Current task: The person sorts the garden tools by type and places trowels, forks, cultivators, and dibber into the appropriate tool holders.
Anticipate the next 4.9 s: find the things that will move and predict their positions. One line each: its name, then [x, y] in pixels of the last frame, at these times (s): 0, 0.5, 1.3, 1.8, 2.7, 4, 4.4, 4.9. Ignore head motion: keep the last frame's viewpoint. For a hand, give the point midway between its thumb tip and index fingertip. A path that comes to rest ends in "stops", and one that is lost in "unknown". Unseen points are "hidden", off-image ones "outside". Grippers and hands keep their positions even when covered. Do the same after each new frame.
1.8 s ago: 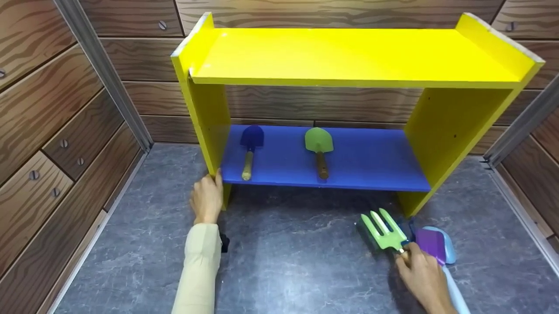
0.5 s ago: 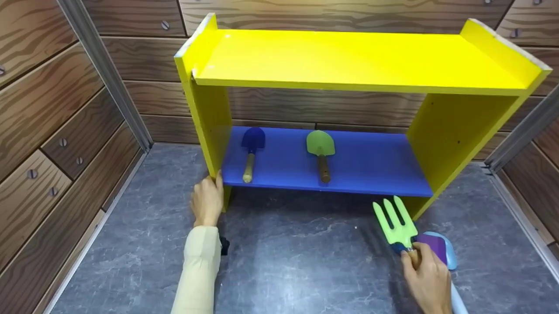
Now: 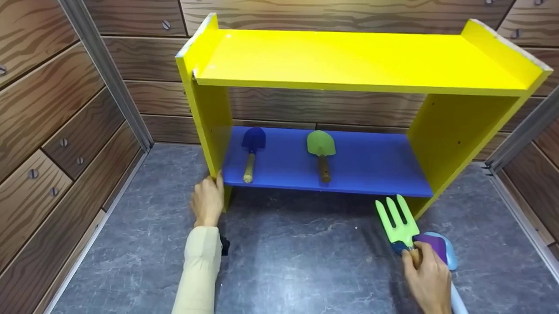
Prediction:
green hand fork with wooden handle: [406, 237] [408, 236] [405, 211] [402, 194] [390, 168] [388, 160] stops
right hand: [414, 248] [414, 247] [419, 229] [423, 219] [413, 200] [412, 196] [417, 211] [415, 230]

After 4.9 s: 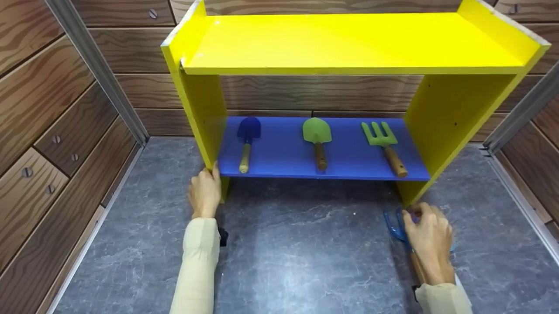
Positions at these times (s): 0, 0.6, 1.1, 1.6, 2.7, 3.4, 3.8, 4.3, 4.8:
purple shovel with pink handle: [436, 234] [436, 234] [436, 234] [436, 234] [431, 256] [427, 253] [426, 250] [423, 243] [412, 238]
right hand: [412, 214] [414, 233] [415, 245] [421, 253] [426, 260] [430, 252] [432, 252] [427, 250] [418, 247]

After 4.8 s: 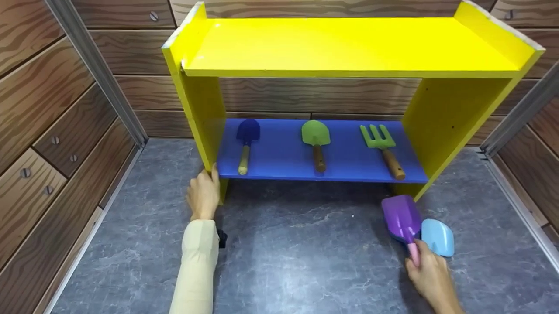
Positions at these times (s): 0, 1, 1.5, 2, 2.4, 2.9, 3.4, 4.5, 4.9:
purple shovel with pink handle: [410, 240] [385, 224] [377, 215] [368, 197] [359, 188] [352, 176] [344, 166] [326, 144] [315, 138]
right hand: [416, 250] [399, 242] [389, 235] [380, 218] [371, 209] [364, 198] [356, 190] [339, 168] [330, 163]

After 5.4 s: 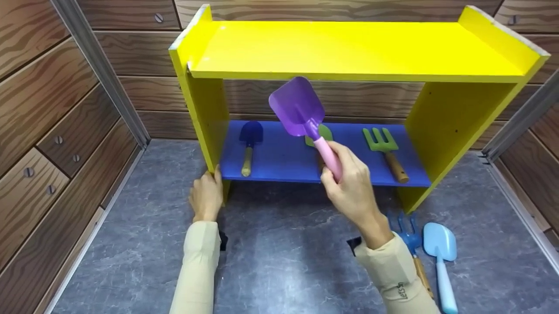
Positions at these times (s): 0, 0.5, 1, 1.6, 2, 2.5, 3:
purple shovel with pink handle: [313, 130] [310, 123] [295, 106] [279, 79] [258, 64] [248, 48] [237, 39]
right hand: [333, 161] [330, 152] [325, 134] [309, 101] [287, 92] [252, 72] [240, 63]

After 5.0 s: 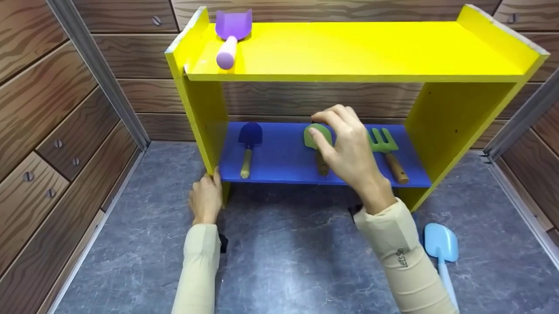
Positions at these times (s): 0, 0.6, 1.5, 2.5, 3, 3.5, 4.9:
right hand: [318, 129] [339, 149] [359, 179] [369, 204] [379, 214] [388, 227] [408, 260]

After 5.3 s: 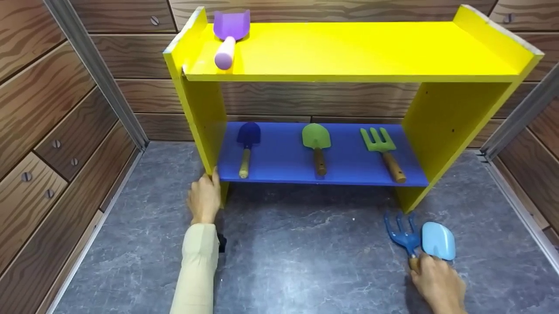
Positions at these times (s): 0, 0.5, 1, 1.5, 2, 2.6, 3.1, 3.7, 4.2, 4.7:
blue cultivator with wooden handle: [411, 251] [408, 251] [405, 251] [394, 243] [393, 239] [383, 221] [377, 207] [378, 190] [382, 178] [392, 162]

